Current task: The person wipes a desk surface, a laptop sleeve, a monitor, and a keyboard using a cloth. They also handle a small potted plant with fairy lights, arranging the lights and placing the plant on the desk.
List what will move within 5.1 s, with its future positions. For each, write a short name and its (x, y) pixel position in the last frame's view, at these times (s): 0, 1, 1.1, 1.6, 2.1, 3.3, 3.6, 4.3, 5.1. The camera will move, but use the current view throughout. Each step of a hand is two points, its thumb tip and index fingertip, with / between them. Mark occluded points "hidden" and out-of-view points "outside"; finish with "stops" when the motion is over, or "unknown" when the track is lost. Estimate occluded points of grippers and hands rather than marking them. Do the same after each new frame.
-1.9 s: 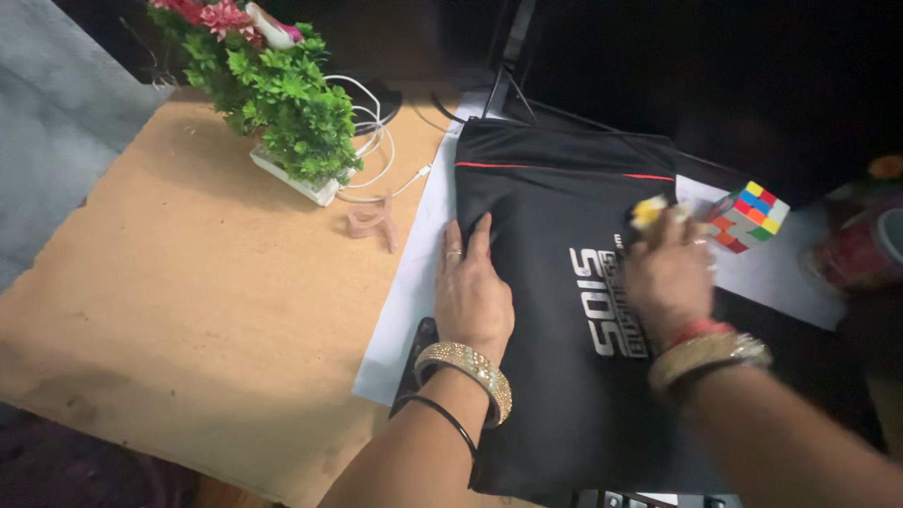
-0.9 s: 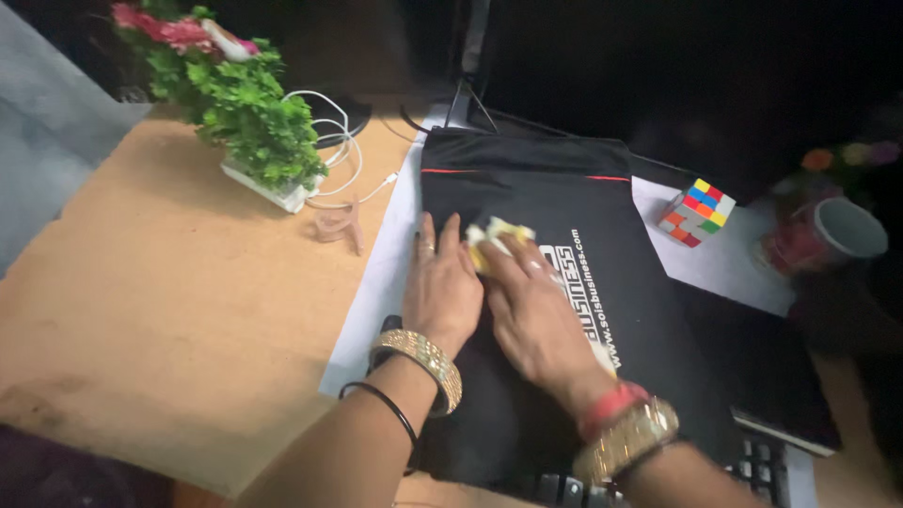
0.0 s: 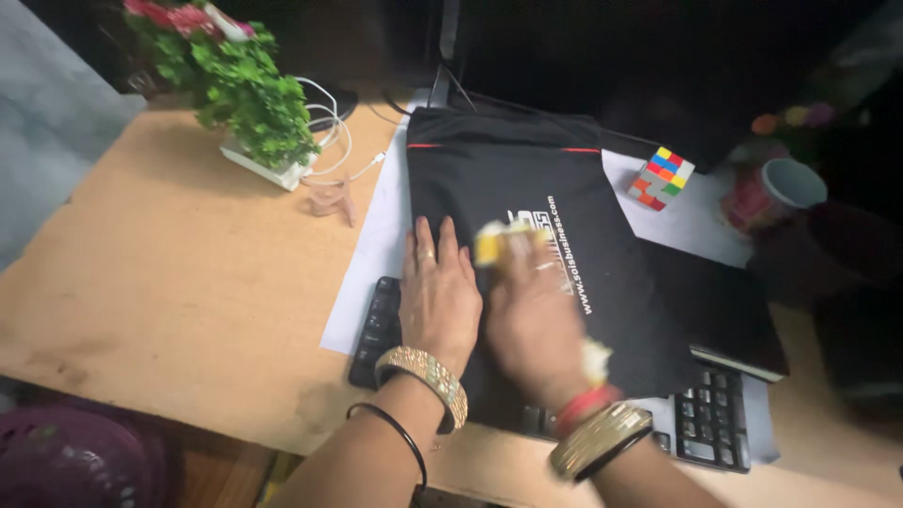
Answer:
yellow and white cloth: (504, 241) (785, 294) (785, 294) (785, 294) (785, 294) (785, 294) (785, 294) (785, 294) (659, 292)
black laptop sleeve: (525, 261) (535, 246) (535, 244) (572, 244) (788, 126) outside outside hidden hidden
left hand: (463, 252)/(443, 221) (471, 240)/(423, 251) (469, 235)/(431, 268) (498, 199)/(463, 262) (691, 50)/(537, 89) outside outside outside (477, 189)/(461, 177)
right hand: (505, 285)/(517, 238) (659, 232)/(678, 248) (657, 233)/(670, 263) (675, 208)/(714, 240) outside outside outside outside (620, 234)/(652, 204)

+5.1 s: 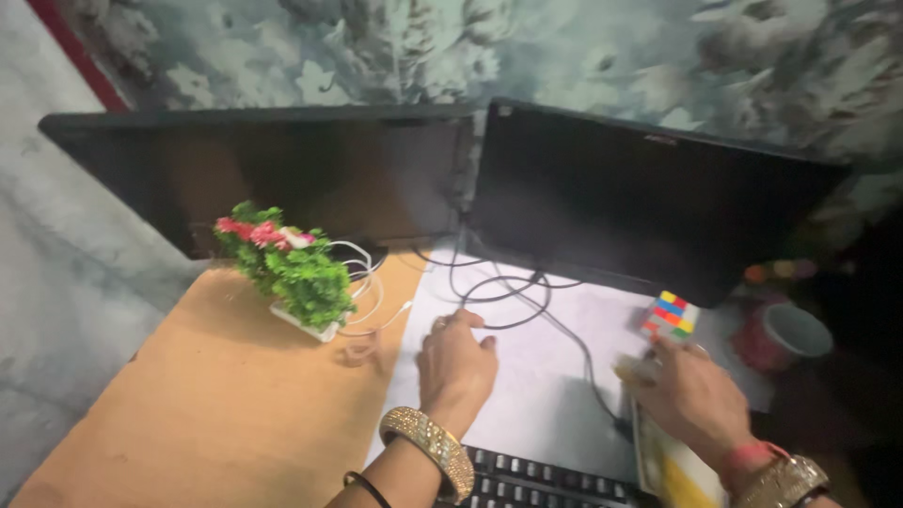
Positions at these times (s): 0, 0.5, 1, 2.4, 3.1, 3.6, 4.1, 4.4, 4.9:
yellow and white cloth: (663, 444) (480, 358) (512, 354) (512, 354) (512, 354) (512, 354) (512, 354) (512, 354) (526, 385)
black notebook: (642, 459) (642, 459) (642, 459) (642, 459) (642, 459) (753, 420) (749, 395) (750, 356) (550, 270)
pink hair claw clip: (360, 351) hidden hidden outside outside outside outside hidden hidden
left hand: (490, 343)/(477, 329) (398, 353)/(401, 345) (511, 325)/(516, 312) outside (587, 390)/(585, 347) (620, 399)/(605, 398) (663, 381)/(617, 383) (693, 419)/(675, 318) (540, 274)/(507, 278)
right hand: (626, 377)/(655, 346) (484, 354)/(494, 326) (515, 311)/(527, 320) outside (666, 426)/(662, 428) (678, 414)/(693, 398) (775, 437)/(786, 467) (753, 338)/(747, 332) (538, 403)/(536, 377)

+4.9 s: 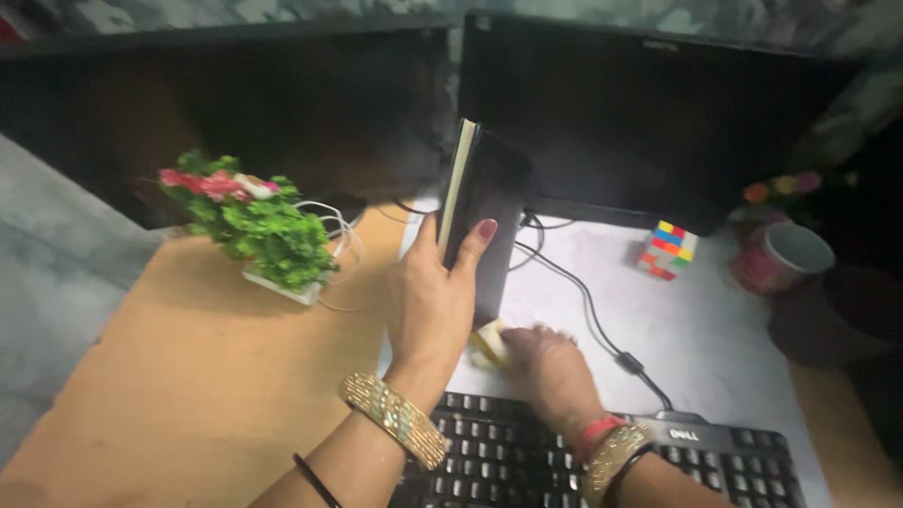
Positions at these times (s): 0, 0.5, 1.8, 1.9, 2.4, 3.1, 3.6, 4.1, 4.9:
yellow and white cloth: (491, 344) outside hidden hidden hidden hidden (275, 138) (419, 222) (557, 301)
black notebook: (480, 212) (593, 88) hidden hidden hidden hidden hidden hidden hidden
small potted plant: (261, 233) (261, 233) (261, 233) (261, 233) (261, 233) (261, 233) (261, 233) (206, 238) (418, 298)
left hand: (492, 225)/(459, 233) (515, 10)/(495, 47) unknown
right hand: (507, 361)/(503, 334) (595, 31)/outside unknown

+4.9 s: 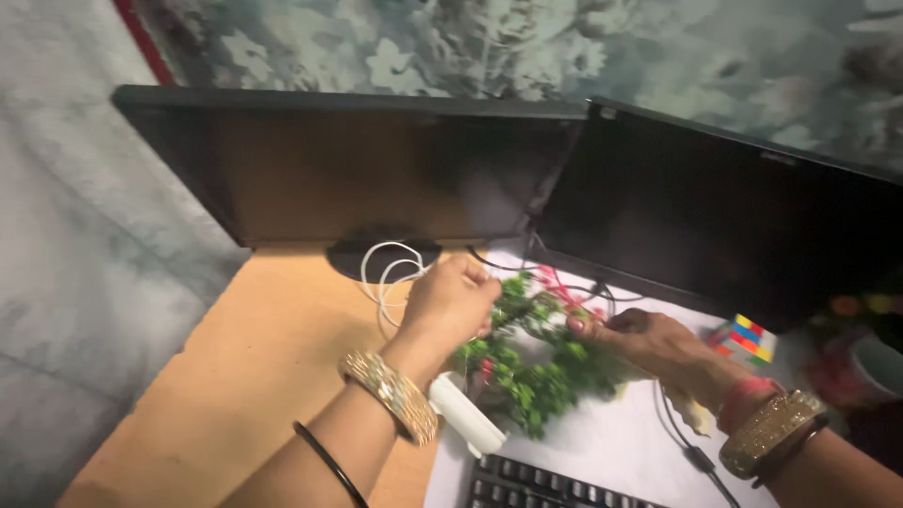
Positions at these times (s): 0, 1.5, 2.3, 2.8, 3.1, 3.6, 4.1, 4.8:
small potted plant: (522, 360) (520, 373) (554, 284) (544, 240) (636, 328) (742, 328) (620, 223) (575, 244)
fairy light string: hidden (510, 169) (572, 126) (564, 123) (628, 201) (585, 195) (545, 188) (525, 234)
left hand: (493, 288)/(487, 288) (529, 193)/(551, 210) (597, 289)/(552, 287) (622, 325)/(507, 261) (591, 321)/(590, 285) (540, 357)/(592, 336) (609, 358)/(592, 302) (550, 376)/(532, 323)
right hand: (579, 331)/(600, 335) (549, 301)/(531, 269) (603, 181)/(567, 207) (586, 192)/(558, 220) (651, 142)/(625, 161) (773, 175)/(704, 196) (675, 263)/(623, 265) (590, 327)/(580, 293)

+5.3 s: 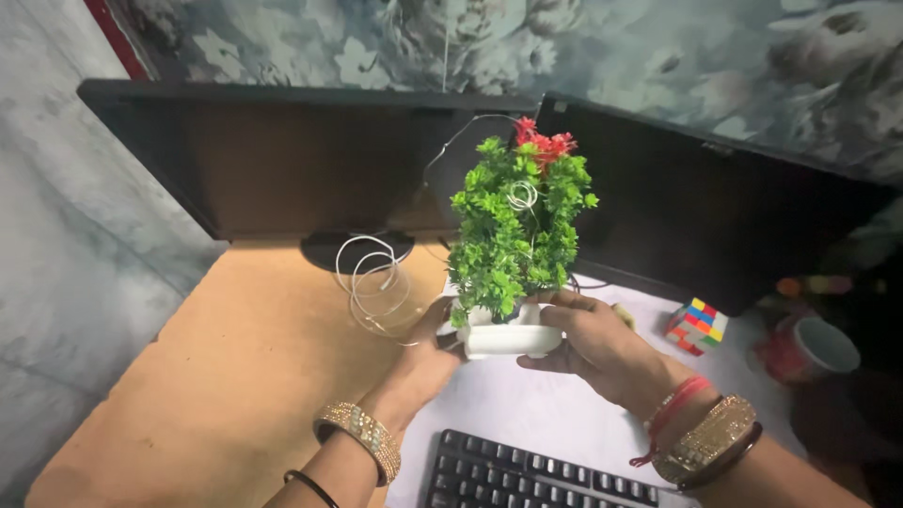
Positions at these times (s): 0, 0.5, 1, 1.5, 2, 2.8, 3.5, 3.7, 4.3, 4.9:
small potted plant: (519, 240) (484, 246) (486, 240) (479, 247) (444, 252) (391, 296) (388, 306) (385, 305) (382, 308) (371, 308)
fairy light string: (519, 198) (453, 261) (450, 249) (443, 256) (392, 276) (345, 318) (339, 335) (337, 339) (328, 347) (299, 333)
left hand: (474, 346)/(465, 302) (440, 339)/(442, 315) (451, 328)/(455, 320) (458, 335)/(461, 329) (437, 326)/(427, 323) (376, 353)/(371, 342) (379, 357)/(380, 358) (386, 357)/(381, 362) (392, 372)/(363, 374) (292, 359)/(272, 341)
right hand: (545, 312)/(524, 304) (542, 306)/(541, 288) (534, 302)/(529, 295) (528, 307)/(522, 297) (483, 310)/(490, 305) (415, 371)/(440, 329) (406, 375)/(435, 336) (411, 372)/(433, 334) (403, 378)/(428, 338) (409, 373)/(425, 328)

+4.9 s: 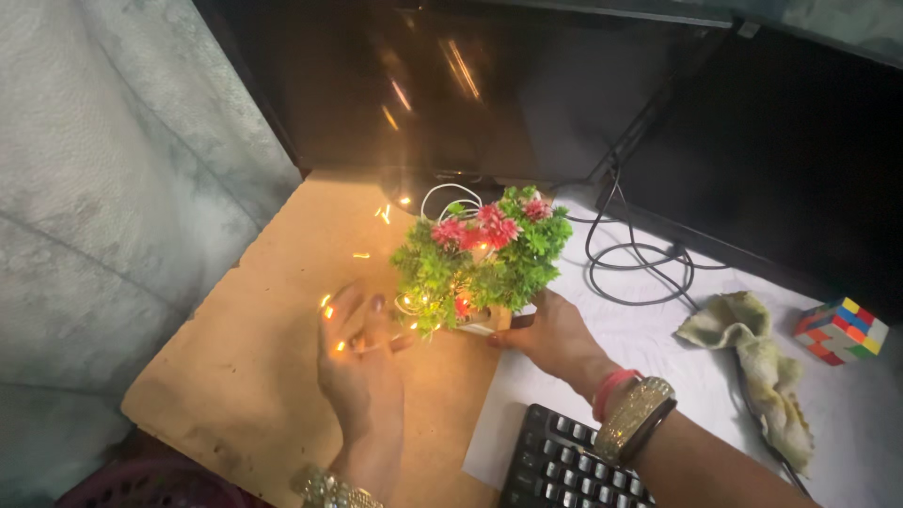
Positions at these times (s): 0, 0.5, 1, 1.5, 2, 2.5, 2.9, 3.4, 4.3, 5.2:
small potted plant: (480, 265) (466, 250) (466, 250) (466, 250) (466, 250) (474, 265) (480, 240) (476, 244) (626, 171) outside
fairy light string: (388, 282) (395, 282) (412, 284) (414, 279) (456, 259) (493, 256) (481, 248) (488, 253) (613, 188) (891, 310)
left hand: (380, 309)/(358, 287) (404, 317)/(391, 245) (409, 312)/(397, 233) (447, 330)/(431, 264) (480, 362)/(413, 234) (392, 238)/(394, 193) (425, 278)/(417, 236) (509, 332)/(436, 259) (573, 275)/(544, 176) (829, 393)/(836, 275)
right hand: (495, 341)/(513, 293) (453, 348)/(480, 270) (430, 293)/(441, 289) (431, 289)/(444, 285) (507, 221)/(510, 216) (568, 207)/(567, 213) (538, 258)/(538, 261) (524, 282)/(523, 284) (619, 243)/(618, 244) (864, 372)/(856, 372)

